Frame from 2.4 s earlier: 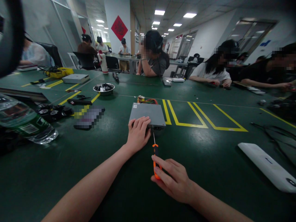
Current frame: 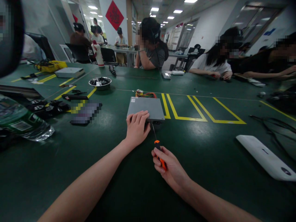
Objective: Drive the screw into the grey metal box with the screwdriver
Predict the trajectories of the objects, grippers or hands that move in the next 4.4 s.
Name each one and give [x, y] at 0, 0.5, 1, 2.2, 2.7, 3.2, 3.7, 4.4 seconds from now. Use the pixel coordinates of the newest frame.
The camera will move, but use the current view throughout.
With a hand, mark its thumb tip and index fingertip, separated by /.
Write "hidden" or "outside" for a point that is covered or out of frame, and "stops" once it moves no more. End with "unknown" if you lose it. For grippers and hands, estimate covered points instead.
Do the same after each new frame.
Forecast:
right hand: [155, 146]/[156, 150] [154, 147]/[155, 150] [155, 146]/[154, 149] [158, 143]/[152, 146] stops

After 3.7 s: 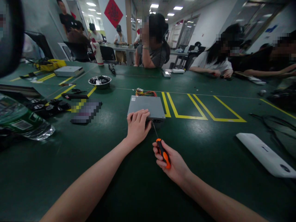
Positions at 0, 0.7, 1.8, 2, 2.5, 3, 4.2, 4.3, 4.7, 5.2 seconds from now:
orange and black screwdriver: [161, 148] [162, 148] [163, 147] [165, 147] [165, 148] [166, 150] [173, 149] stops
right hand: [160, 141]/[156, 144] [160, 141]/[158, 145] [163, 140]/[157, 144] [161, 141]/[160, 144] [161, 141]/[159, 145] [165, 141]/[160, 147] [171, 141]/[167, 147] [171, 141]/[167, 147] [171, 141]/[167, 147] [167, 143]/[169, 147]

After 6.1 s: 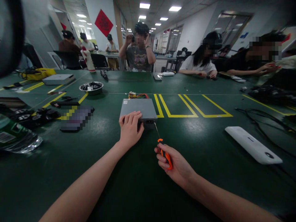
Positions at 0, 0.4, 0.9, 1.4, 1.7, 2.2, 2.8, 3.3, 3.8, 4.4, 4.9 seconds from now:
right hand: [159, 144]/[158, 145] [161, 142]/[155, 144] [161, 143]/[156, 145] [162, 142]/[157, 145] [162, 142]/[160, 146] [161, 142]/[159, 147] [161, 142]/[156, 146] [162, 142]/[159, 145] [160, 143]/[158, 145] [156, 151]/[159, 142] [161, 145]/[159, 142]

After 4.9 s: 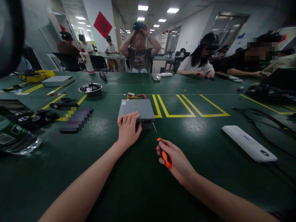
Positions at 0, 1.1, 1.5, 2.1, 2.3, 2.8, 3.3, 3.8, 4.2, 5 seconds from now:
orange and black screwdriver: [162, 147] [163, 147] [163, 146] [165, 146] [165, 143] [166, 140] [162, 145] stops
right hand: [159, 144]/[157, 142] [159, 142]/[159, 145] [162, 140]/[159, 143] [161, 145]/[162, 139] [162, 152]/[163, 140] [166, 150]/[156, 141] [164, 163]/[159, 153] [166, 162]/[159, 153] [165, 159]/[164, 153] [165, 161]/[160, 152]

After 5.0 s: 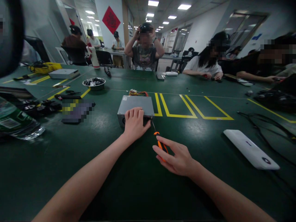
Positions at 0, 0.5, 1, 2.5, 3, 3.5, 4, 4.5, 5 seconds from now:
orange and black screwdriver: [160, 141] [161, 141] [160, 145] [147, 144] [144, 144] [145, 143] [147, 140] stops
left hand: [149, 120]/[145, 113] [149, 120]/[145, 113] [148, 121]/[145, 113] [137, 124]/[138, 111] stops
right hand: [160, 158]/[156, 148] [158, 157]/[158, 147] [160, 157]/[155, 152] [145, 163]/[144, 155] [143, 166]/[141, 156] [144, 165]/[142, 154] [143, 157]/[141, 153] [145, 154]/[141, 150] [148, 151]/[143, 147]

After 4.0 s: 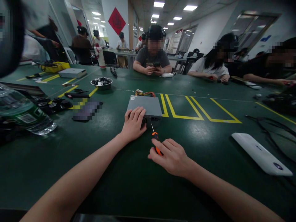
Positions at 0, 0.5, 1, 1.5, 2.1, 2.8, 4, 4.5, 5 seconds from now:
right hand: [153, 156]/[151, 152] [155, 153]/[152, 149] [158, 150]/[153, 146] [158, 149]/[154, 145] [158, 149]/[153, 145] [158, 149]/[154, 144] [160, 149]/[156, 144] [159, 149]/[156, 143] [159, 150]/[153, 144]

